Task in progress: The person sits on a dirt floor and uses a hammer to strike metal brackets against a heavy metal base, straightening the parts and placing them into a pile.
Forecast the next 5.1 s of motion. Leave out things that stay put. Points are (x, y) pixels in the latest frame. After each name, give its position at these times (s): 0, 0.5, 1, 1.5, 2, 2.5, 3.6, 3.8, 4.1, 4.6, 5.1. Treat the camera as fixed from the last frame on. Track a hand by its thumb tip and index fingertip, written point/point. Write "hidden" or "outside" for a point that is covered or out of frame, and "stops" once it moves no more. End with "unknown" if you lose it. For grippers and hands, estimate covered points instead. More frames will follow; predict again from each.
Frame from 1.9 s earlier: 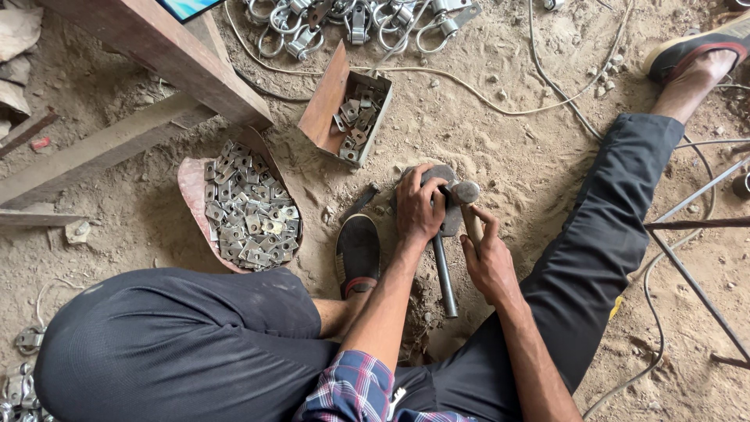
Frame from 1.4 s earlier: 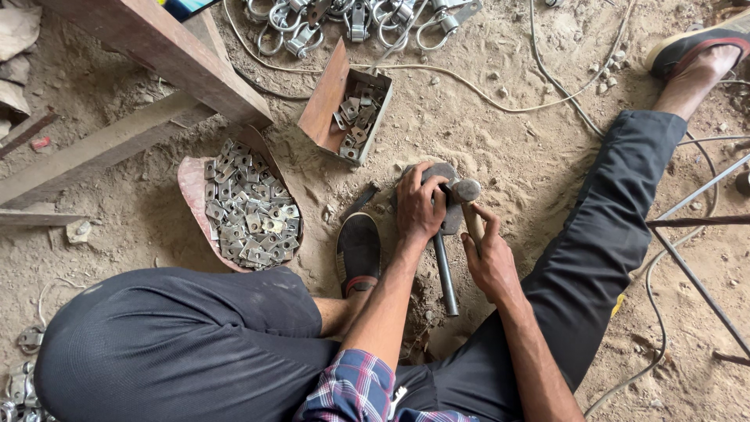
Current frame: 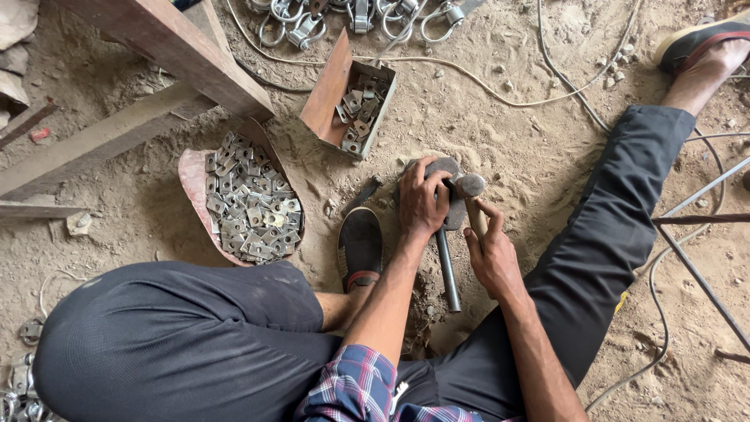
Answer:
hammer with wooden handle: (473, 205) (473, 204) (473, 204) (480, 198) (462, 191) (488, 189) (498, 194) stops
right hand: (468, 231)/(485, 204) (470, 231)/(485, 205) (469, 230)/(484, 205) (473, 219)/(486, 192) (461, 210)/(471, 189) (481, 212)/(495, 192) (489, 213)/(504, 197) stops

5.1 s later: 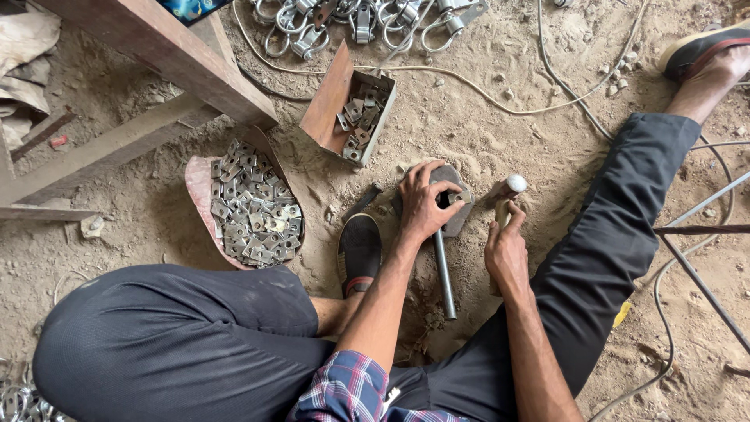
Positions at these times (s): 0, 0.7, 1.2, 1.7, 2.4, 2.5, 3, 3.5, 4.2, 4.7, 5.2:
hammer with wooden handle: (505, 204) (503, 208) (479, 206) stops
left hand: (462, 208)/(456, 196) (438, 179)/(442, 164) (423, 175)/(426, 150) (430, 177)/(438, 172) (438, 185)/(441, 183) (438, 185)/(442, 183) (442, 190)/(444, 193) (442, 195)/(442, 195) (447, 210)/(446, 193) stops
right hand: (497, 222)/(512, 206) (498, 222)/(514, 204) (472, 227)/(485, 204) (471, 233)/(483, 207) stops

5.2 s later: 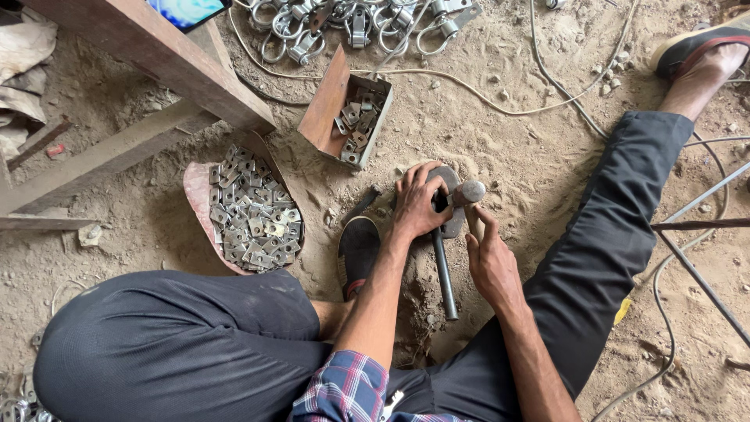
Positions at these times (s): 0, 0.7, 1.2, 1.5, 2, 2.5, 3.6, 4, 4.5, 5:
left hand: (447, 213)/(442, 197) (450, 212)/(442, 197) (448, 213)/(443, 198) (447, 212)/(443, 196) (449, 210)/(447, 195) (450, 203)/(449, 193) (433, 181)/(439, 167) stops

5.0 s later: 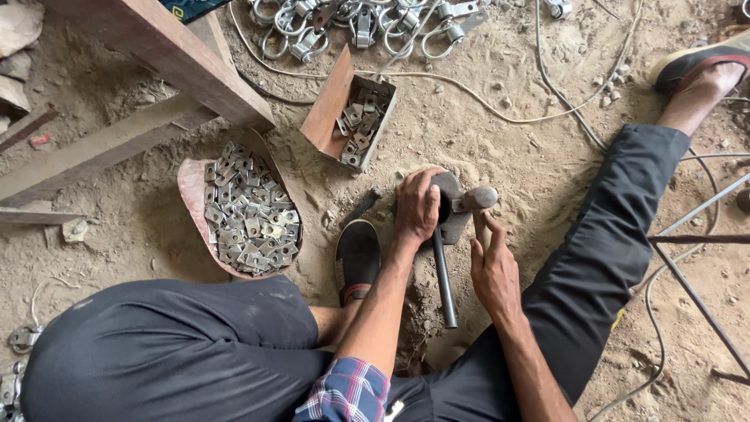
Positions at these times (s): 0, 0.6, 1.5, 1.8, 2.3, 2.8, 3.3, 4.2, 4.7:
left hand: (434, 186)/(441, 169) (439, 187)/(442, 168) (437, 187)/(440, 168) (435, 188)/(441, 169) (437, 191)/(440, 174) (449, 203)/(444, 198) (452, 208)/(449, 195) (436, 194)/(437, 168) (434, 194)/(436, 170)

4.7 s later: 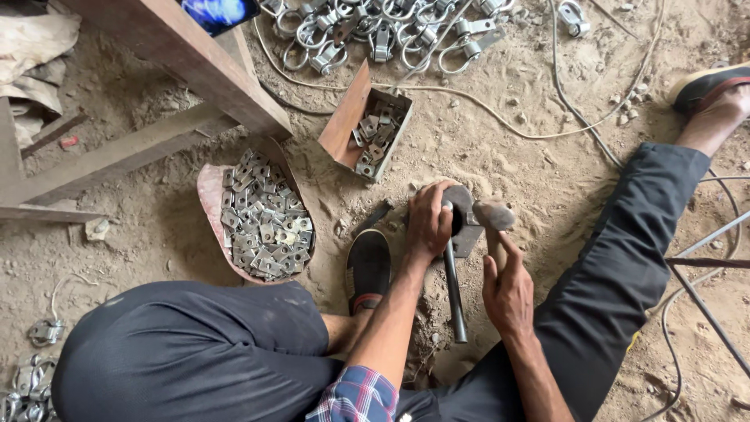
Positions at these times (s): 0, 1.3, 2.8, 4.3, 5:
right hand: (486, 257)/(503, 234) (483, 265)/(500, 239) (485, 264)/(500, 239) (481, 261)/(492, 233) (483, 273)/(497, 248)

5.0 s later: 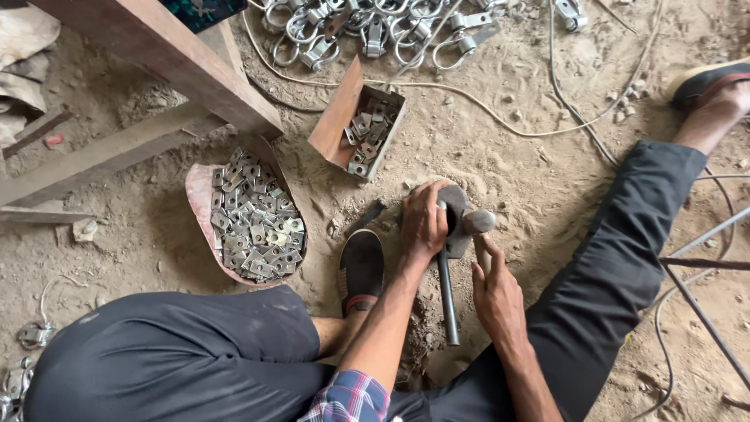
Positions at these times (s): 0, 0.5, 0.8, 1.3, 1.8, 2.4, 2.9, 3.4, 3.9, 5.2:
hammer with wooden handle: (479, 240) (498, 238) (484, 238) (498, 235) (480, 229) (521, 228) (518, 226) (519, 227) (521, 229) (473, 231)
left hand: (439, 205)/(442, 181) (438, 202)/(442, 181) (437, 203)/(441, 182) (434, 200)/(438, 180) (436, 199)/(440, 180) (463, 229)/(464, 213) (476, 234)/(469, 205) (470, 218)/(465, 211) (459, 209)/(465, 198) (431, 197)/(432, 180)
right hand: (476, 267)/(490, 242) (490, 260)/(506, 238) (478, 261)/(493, 239) (488, 253)/(504, 236) (473, 252)/(486, 228) (509, 240)/(539, 223) (506, 240)/(534, 224) (505, 238)/(533, 223) (504, 240)/(535, 226) (470, 254)/(485, 228)

